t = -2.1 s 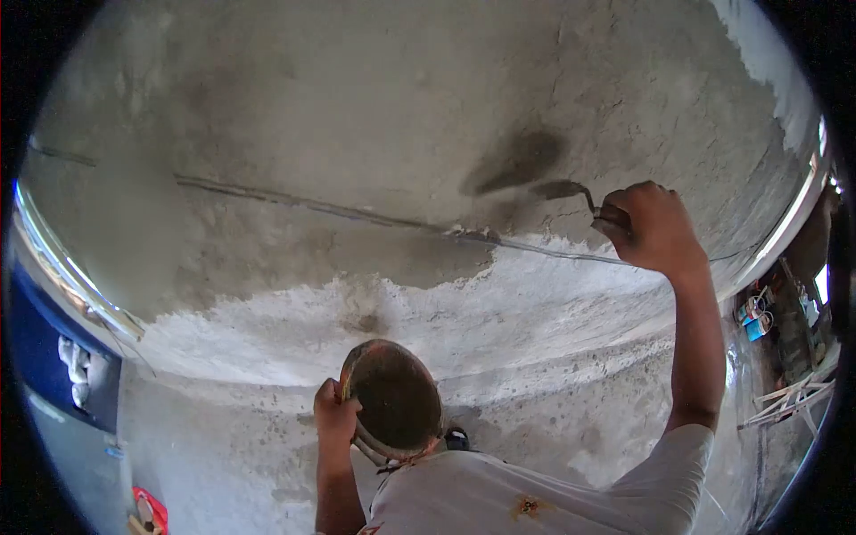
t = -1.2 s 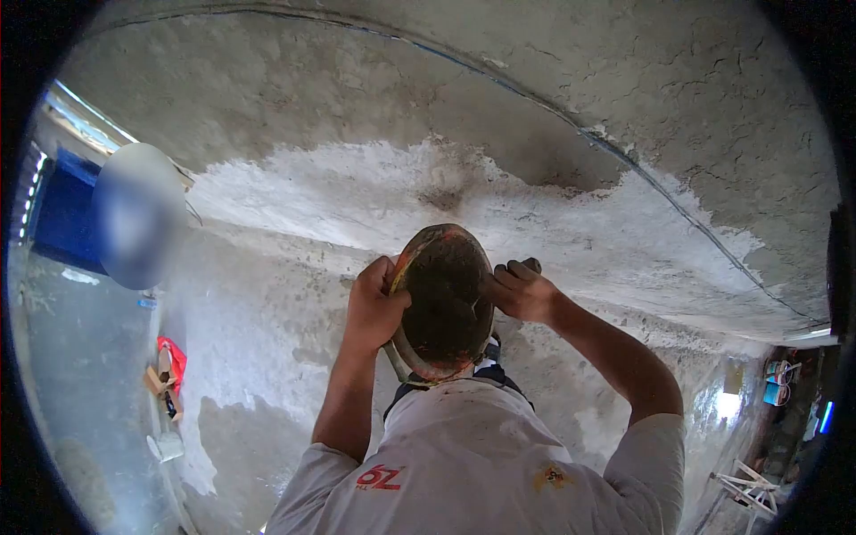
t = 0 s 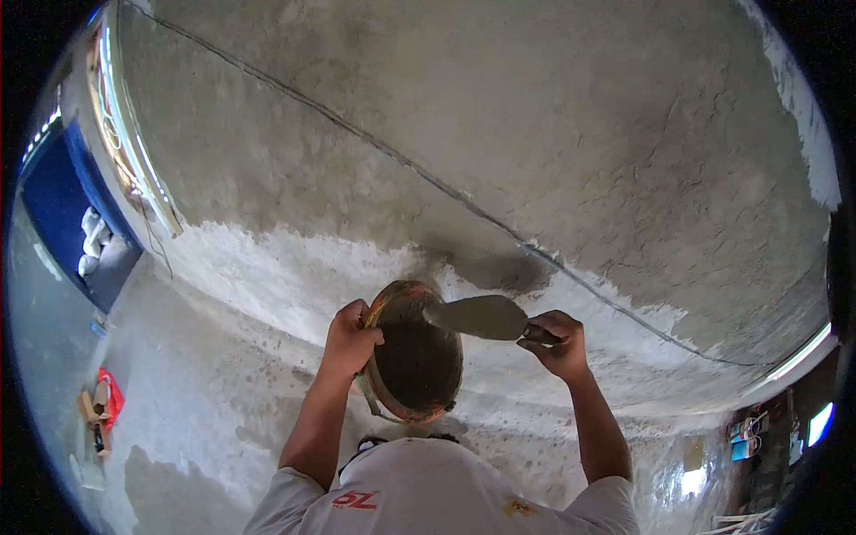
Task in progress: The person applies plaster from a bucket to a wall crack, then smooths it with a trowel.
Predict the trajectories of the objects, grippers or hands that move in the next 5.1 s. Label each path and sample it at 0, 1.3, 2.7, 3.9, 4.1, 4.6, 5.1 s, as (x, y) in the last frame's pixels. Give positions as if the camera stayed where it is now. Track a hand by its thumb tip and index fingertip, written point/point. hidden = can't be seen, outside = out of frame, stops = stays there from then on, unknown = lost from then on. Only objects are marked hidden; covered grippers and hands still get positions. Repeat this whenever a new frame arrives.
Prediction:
round plaster bucket: (413, 353) (403, 367) (397, 373) (393, 371) (392, 373) stops
pointed metal trowel: (492, 320) (536, 195) (513, 176) (515, 171) (512, 178) (531, 182) (534, 193)
left hand: (378, 335)/(366, 327) (373, 353)/(363, 346) (366, 363)/(357, 356) (361, 364)/(350, 355) (362, 364)/(352, 357) stops
right hand: (520, 344)/(528, 324) (581, 221)/(597, 231) (559, 199)/(578, 198) (567, 191)/(579, 177) (557, 197)/(573, 182) (572, 206)/(586, 191) (580, 212)/(598, 206)

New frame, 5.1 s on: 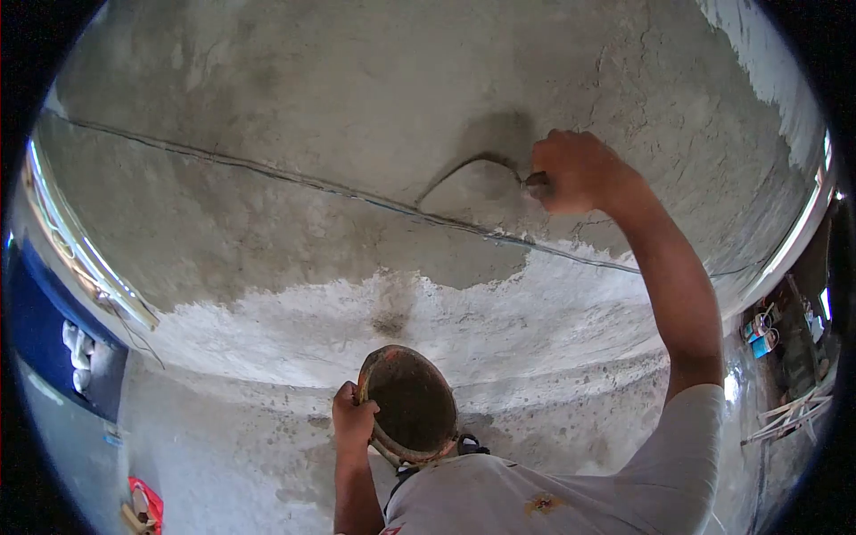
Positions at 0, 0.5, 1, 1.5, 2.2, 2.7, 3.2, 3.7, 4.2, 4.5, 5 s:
round plaster bucket: (408, 404) (397, 406) (391, 404) (383, 404) (350, 426) (351, 429) (344, 438) (344, 440) (343, 442) (345, 442) (338, 444)
pointed metal trowel: (487, 187) (477, 178) (471, 188) (507, 279) (450, 265) (422, 239) (421, 253) (390, 283) (429, 238) (380, 267) (450, 283)
left hand: (373, 406)/(360, 403) (364, 411)/(351, 408) (357, 410)/(345, 408) (352, 411)/(341, 410) (321, 434)/(310, 430) (315, 441)/(304, 437) (312, 447)/(299, 444) (311, 452)/(297, 449) (310, 452)/(299, 450) (311, 455)/(299, 449) (305, 459)/(293, 452)
right hand: (538, 192)/(554, 180) (530, 189)/(544, 172) (528, 198)/(535, 182) (518, 295)/(511, 283) (452, 282)/(445, 290) (429, 280)/(422, 295) (423, 295)/(416, 307) (400, 322)/(397, 325) (424, 281)/(418, 298) (394, 308)/(393, 309) (450, 315)/(438, 330)

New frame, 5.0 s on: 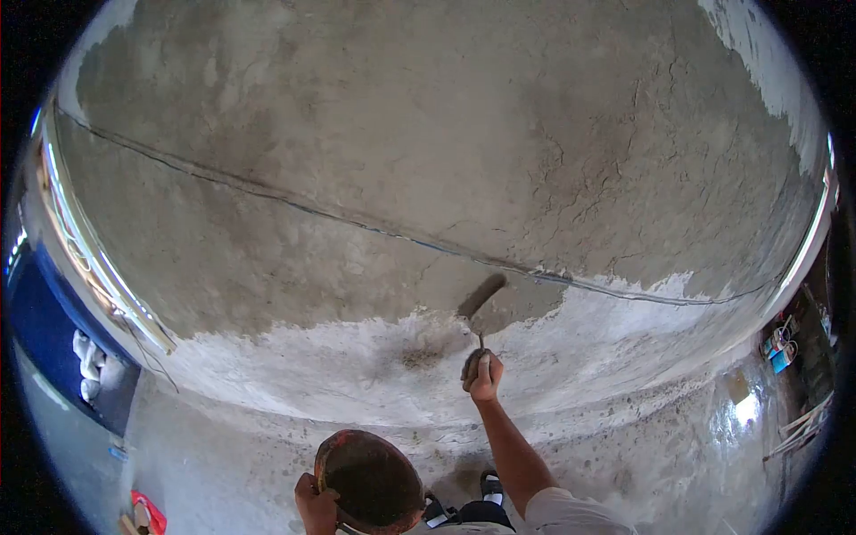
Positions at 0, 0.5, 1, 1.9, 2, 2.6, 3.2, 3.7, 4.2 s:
round plaster bucket: (369, 483) (368, 482) (382, 475) (479, 434) (491, 426) (516, 419) (509, 427) (495, 414) (491, 410)
pointed metal trowel: (488, 321) (414, 336) (534, 334) (527, 413) (527, 419) (525, 413) (517, 451) (524, 423) (541, 394)
left hand: (333, 497)/(321, 490) (330, 500)/(317, 492) (344, 494)/(331, 487) (445, 442)/(435, 439) (461, 437)/(449, 435) (482, 428)/(476, 423) (477, 425)/(467, 420) (462, 418)/(450, 412) (454, 410)/(441, 405)
right hand: (488, 354)/(475, 369) (429, 371)/(427, 365) (531, 358)/(520, 372) (570, 436)/(565, 419) (574, 431)/(564, 420) (555, 405)/(549, 401) (540, 431)/(547, 430) (573, 424)/(559, 429) (570, 421)/(559, 427)

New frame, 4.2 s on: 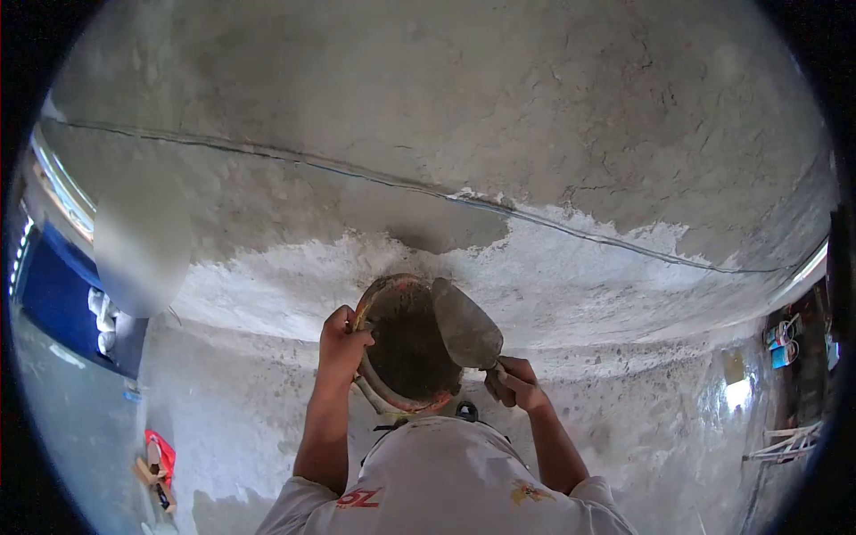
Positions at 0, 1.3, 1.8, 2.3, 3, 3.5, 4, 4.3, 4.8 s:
round plaster bucket: (408, 344) (406, 335) (390, 347) (388, 348) (400, 353) (398, 355) (392, 361) (394, 360) (382, 361)
pointed metal trowel: (472, 334) (473, 287) (452, 342) (448, 363) (475, 282) (462, 245) (466, 228) (477, 223) (487, 234)
left hand: (368, 338)/(354, 331) (369, 331)/(355, 325) (361, 349)/(346, 341) (360, 350)/(343, 343) (363, 352)/(348, 348) (361, 356)/(346, 351) (356, 360)/(339, 356) (355, 359)/(341, 354) (344, 364)/(328, 360)
right hand: (500, 371)/(489, 375) (510, 298)/(511, 294) (495, 330)/(496, 324) (488, 350)/(485, 342) (488, 318)/(496, 313) (469, 308)/(478, 300) (467, 295)/(478, 290) (471, 287)/(482, 284) (467, 297)/(477, 292)

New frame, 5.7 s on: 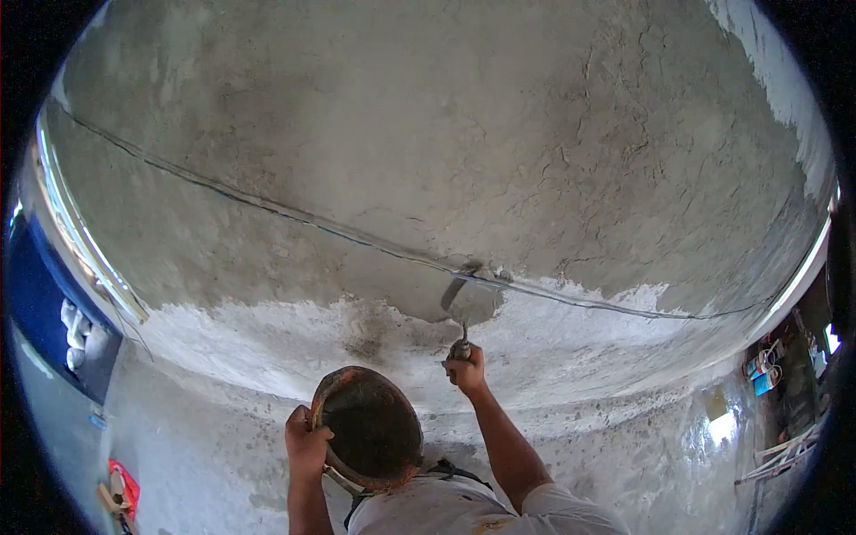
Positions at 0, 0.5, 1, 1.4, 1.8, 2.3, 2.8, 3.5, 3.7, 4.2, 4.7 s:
round plaster bucket: (368, 428) (367, 429) (365, 430) (354, 432) (348, 433) (381, 435) (398, 434) (372, 431) (361, 430) stops
pointed metal trowel: (469, 309) (466, 319) (415, 352) (521, 356) (522, 319) (534, 302) (550, 338) (539, 244) (520, 247) (499, 251) (495, 254)
long thin electrical wire: (428, 262) (428, 262) (428, 262) (428, 262) (428, 262) (469, 271) (465, 326) (447, 271) stops
left hand: (329, 433)/(315, 427) (328, 438)/(312, 429) (322, 435)/(309, 430) (311, 434)/(298, 428) (310, 440)/(296, 435) (341, 445)/(328, 441) (361, 445)/(346, 443) (338, 440)/(326, 437) (330, 438)/(318, 436) (327, 433)/(314, 431) (325, 433)/(312, 429)
right hand: (443, 363)/(455, 359) (438, 374)/(449, 369) (429, 396)/(432, 387) (498, 369)/(511, 370) (524, 334)/(534, 331) (532, 328)/(537, 317) (539, 367)/(549, 361) (598, 291)/(597, 270) (590, 279)/(582, 254) (563, 276)/(555, 255) (555, 285)/(555, 264)

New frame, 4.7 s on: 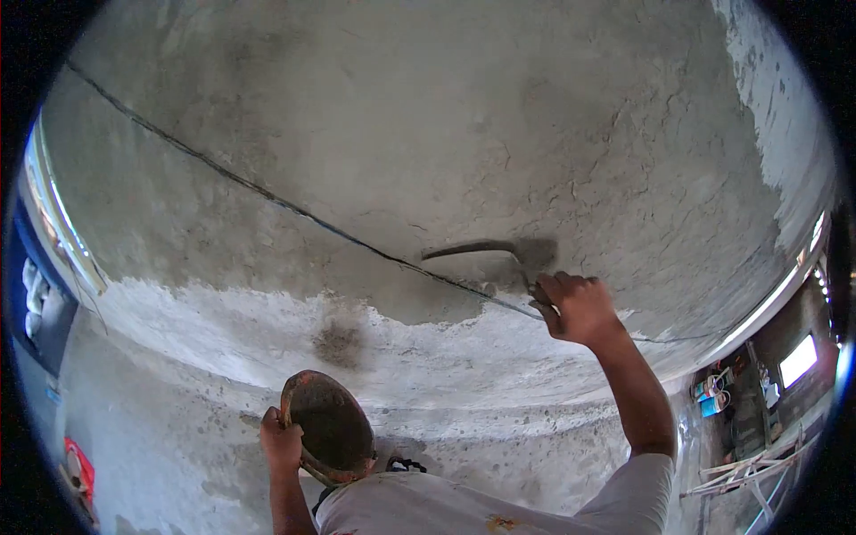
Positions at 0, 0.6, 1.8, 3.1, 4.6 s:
round plaster bucket: (328, 428) (323, 430) (355, 419) (402, 446) (327, 487)
pointed metal trowel: (488, 269) (505, 277) (371, 430) (440, 450) (360, 491)
long thin electrical wire: (431, 274) (433, 277) (432, 288) (436, 291) (442, 286)
left hand: (296, 431)/(283, 428) (288, 435)/(274, 430) (321, 426)/(312, 417) (369, 452)/(358, 448) (292, 495)/(278, 491)
right hand: (542, 305)/(544, 286) (553, 315)/(555, 298) (401, 445)/(400, 434) (540, 333)/(532, 320) (455, 385)/(446, 374)

